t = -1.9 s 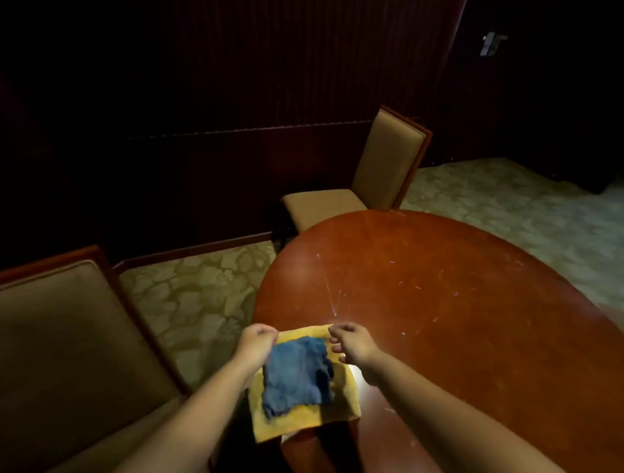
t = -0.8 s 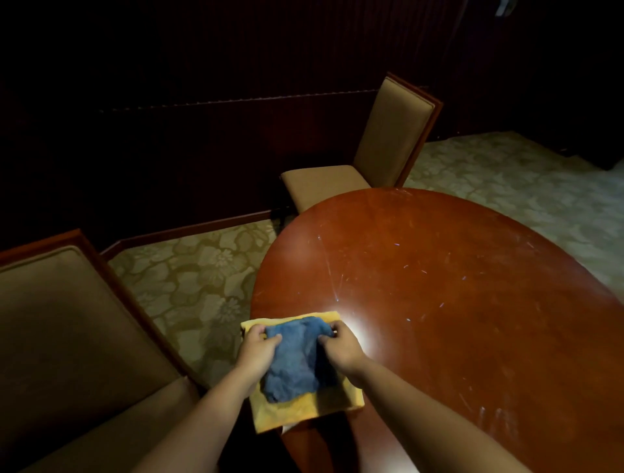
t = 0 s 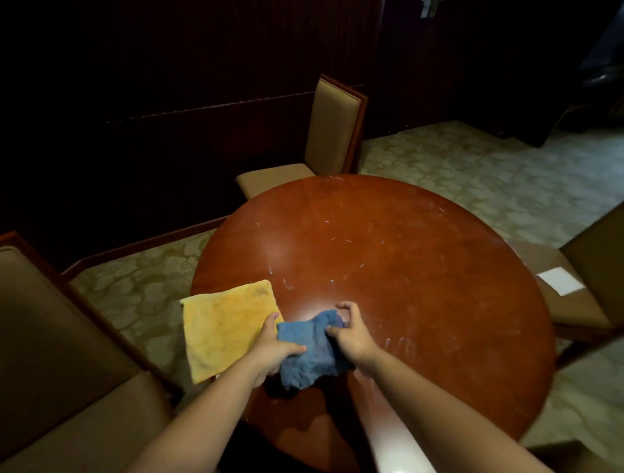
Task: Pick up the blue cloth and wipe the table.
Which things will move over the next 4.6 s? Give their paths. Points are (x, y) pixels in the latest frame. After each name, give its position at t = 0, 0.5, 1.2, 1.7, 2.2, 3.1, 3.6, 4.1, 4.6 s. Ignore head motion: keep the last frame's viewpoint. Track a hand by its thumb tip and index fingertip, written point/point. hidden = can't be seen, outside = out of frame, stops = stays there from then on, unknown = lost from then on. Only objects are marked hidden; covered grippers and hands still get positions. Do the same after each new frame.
blue cloth: (312, 350) (348, 378) (287, 414) (256, 400) (252, 397) (260, 419) (265, 419) (252, 419) (296, 455)
left hand: (306, 350)/(283, 314) (337, 405)/(333, 356) (274, 413)/(271, 399) (243, 396)/(251, 380) (246, 393)/(259, 370) (254, 405)/(268, 389) (252, 408)/(256, 396) (238, 408)/(245, 400) (284, 442)/(289, 429)
right hand: (327, 334)/(332, 314) (355, 389)/(349, 342) (308, 404)/(313, 403) (276, 398)/(276, 386) (274, 401)/(278, 385) (275, 442)/(279, 392) (279, 439)/(283, 393) (265, 431)/(268, 397) (309, 454)/(310, 431)

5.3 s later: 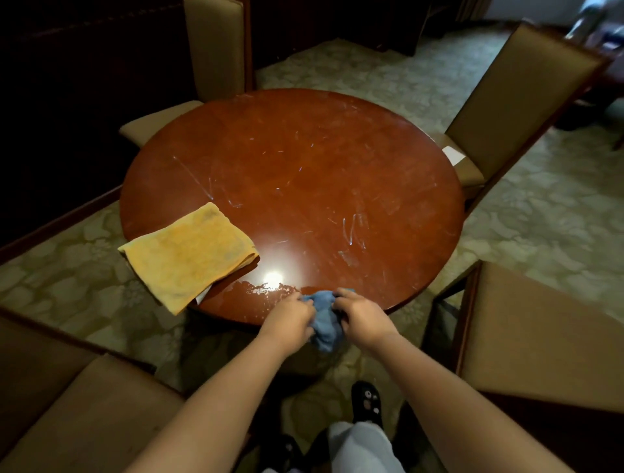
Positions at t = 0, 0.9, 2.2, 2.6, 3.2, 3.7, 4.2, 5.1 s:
blue cloth: (325, 319) (357, 308) (393, 292) (396, 287) (342, 297) (316, 292) (291, 277) (282, 275)
left hand: (313, 320)/(310, 317) (345, 308)/(350, 292) (381, 311)/(392, 267) (387, 302)/(395, 265) (333, 302)/(339, 270) (314, 308)/(309, 265) (285, 293)/(284, 253) (273, 273)/(280, 248)
right hand: (338, 316)/(330, 309) (372, 298)/(368, 278) (407, 288)/(407, 268) (409, 273)/(406, 260) (347, 312)/(350, 303) (321, 295)/(327, 273) (295, 274)/(298, 247) (282, 275)/(287, 247)

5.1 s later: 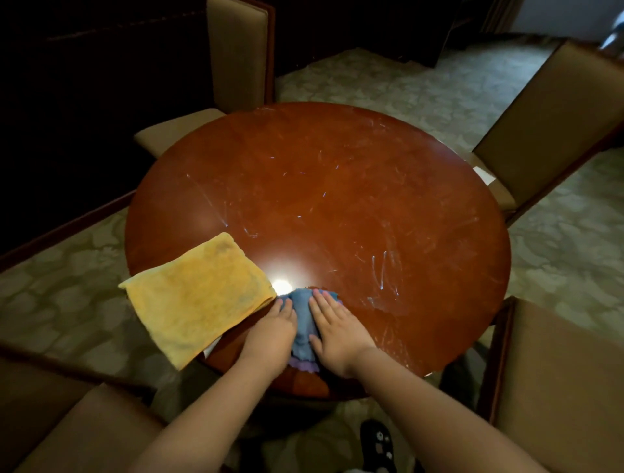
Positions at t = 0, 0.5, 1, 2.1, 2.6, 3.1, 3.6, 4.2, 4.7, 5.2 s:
blue cloth: (304, 327) (276, 350) (339, 338) (380, 347) (383, 315) (377, 295) (377, 271) (399, 296) (417, 337) (438, 348)
left hand: (294, 324)/(303, 292) (262, 349)/(269, 314) (324, 337)/(332, 304) (356, 355)/(375, 314) (363, 318)/(377, 286) (368, 304)/(376, 265) (374, 287)/(372, 246) (384, 293)/(395, 264) (396, 327)/(419, 301) (417, 351)/(439, 312)
right hand: (305, 329)/(311, 291) (277, 354)/(280, 311) (348, 346)/(346, 300) (387, 356)/(396, 325) (390, 311)/(392, 280) (385, 290)/(384, 260) (387, 271)/(382, 241) (407, 298)/(404, 260) (421, 344)/(430, 300) (457, 349)/(456, 312)

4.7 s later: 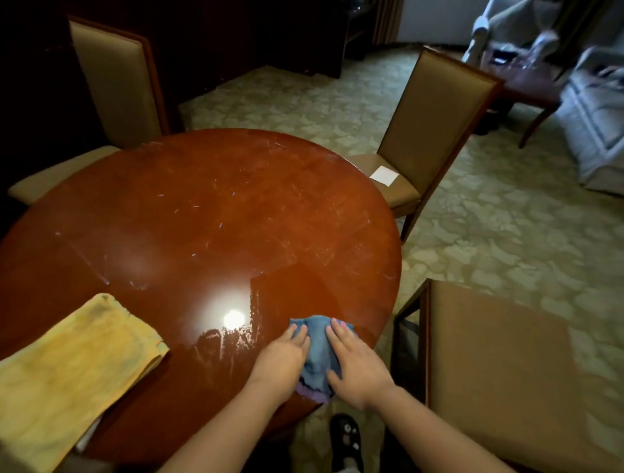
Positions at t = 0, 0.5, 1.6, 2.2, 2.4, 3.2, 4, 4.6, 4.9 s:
blue cloth: (319, 355) (340, 360) (334, 343) (344, 348) (358, 328) (379, 291) (345, 321) (327, 316) (326, 274)
left hand: (297, 350)/(317, 317) (322, 369)/(337, 323) (323, 339)/(344, 309) (328, 343)/(347, 314) (346, 322)/(361, 297) (370, 292)/(382, 266) (331, 326)/(346, 296) (311, 320)/(326, 290) (317, 276)/(326, 252)
right hand: (323, 360)/(327, 313) (353, 358)/(353, 318) (338, 355)/(354, 338) (344, 358)/(360, 333) (360, 335)/(373, 306) (387, 295)/(386, 265) (347, 325)/(355, 291) (328, 319)/(332, 284) (327, 277)/(330, 248)

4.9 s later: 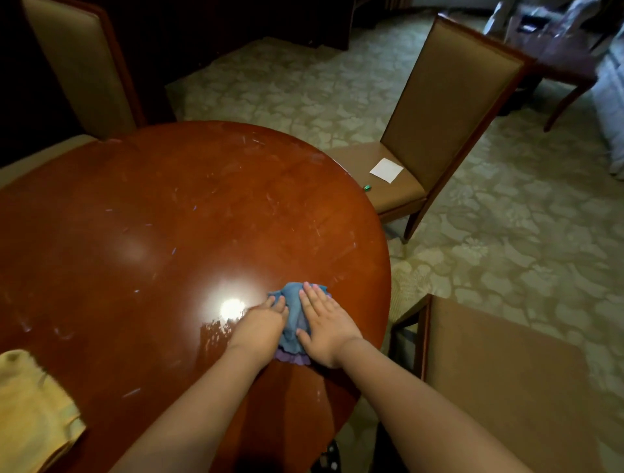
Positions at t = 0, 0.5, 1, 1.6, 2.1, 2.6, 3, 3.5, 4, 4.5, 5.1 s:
blue cloth: (294, 320) (298, 320) (286, 438) (287, 467) outside (155, 453) (163, 362) (144, 427) (171, 401) (200, 314) (208, 405)
left hand: (282, 323)/(297, 290) (283, 333)/(295, 292) (266, 435)/(289, 393) outside/(286, 429) outside (137, 459)/(137, 414) (152, 369)/(149, 331) (126, 460)/(128, 441) (147, 429)/(154, 375) (176, 323)/(184, 297) (186, 422)/(202, 366)
right hand: (295, 324)/(302, 284) (298, 325)/(307, 284) (280, 464)/(303, 386) outside/(297, 416) outside (163, 447)/(173, 392) (171, 359)/(174, 319) (142, 438)/(174, 390) (164, 403)/(180, 351) (203, 312)/(209, 277) (200, 430)/(227, 353)

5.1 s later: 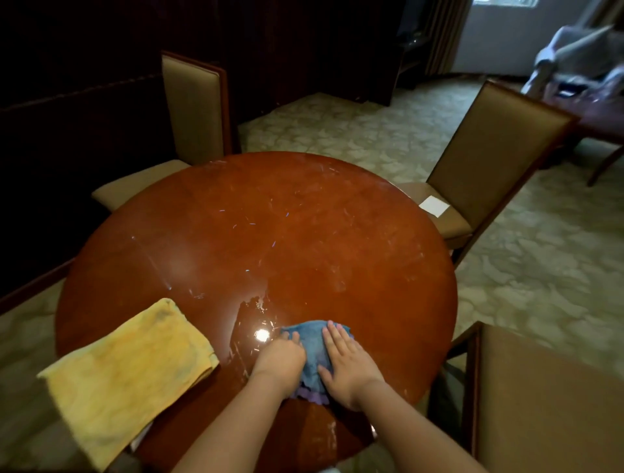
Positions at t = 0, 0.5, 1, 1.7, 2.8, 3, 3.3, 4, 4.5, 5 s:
blue cloth: (313, 358) (325, 295) (319, 293) (264, 377) (246, 354) (247, 359) (234, 327) (264, 356) (306, 403) (341, 355)
left hand: (293, 371)/(304, 330) (308, 302)/(319, 274) (305, 298)/(315, 272) (241, 388)/(250, 361) (233, 384)/(234, 360) (229, 391)/(232, 367) (217, 356)/(223, 341) (256, 384)/(253, 361) (291, 415)/(296, 377) (324, 367)/(330, 328)
right hand: (320, 364)/(325, 321) (330, 294)/(334, 267) (324, 292)/(331, 267) (266, 384)/(278, 336) (244, 360)/(249, 320) (242, 364)/(248, 323) (234, 329)/(231, 297) (260, 362)/(266, 322) (305, 407)/(316, 361) (341, 358)/(351, 322)

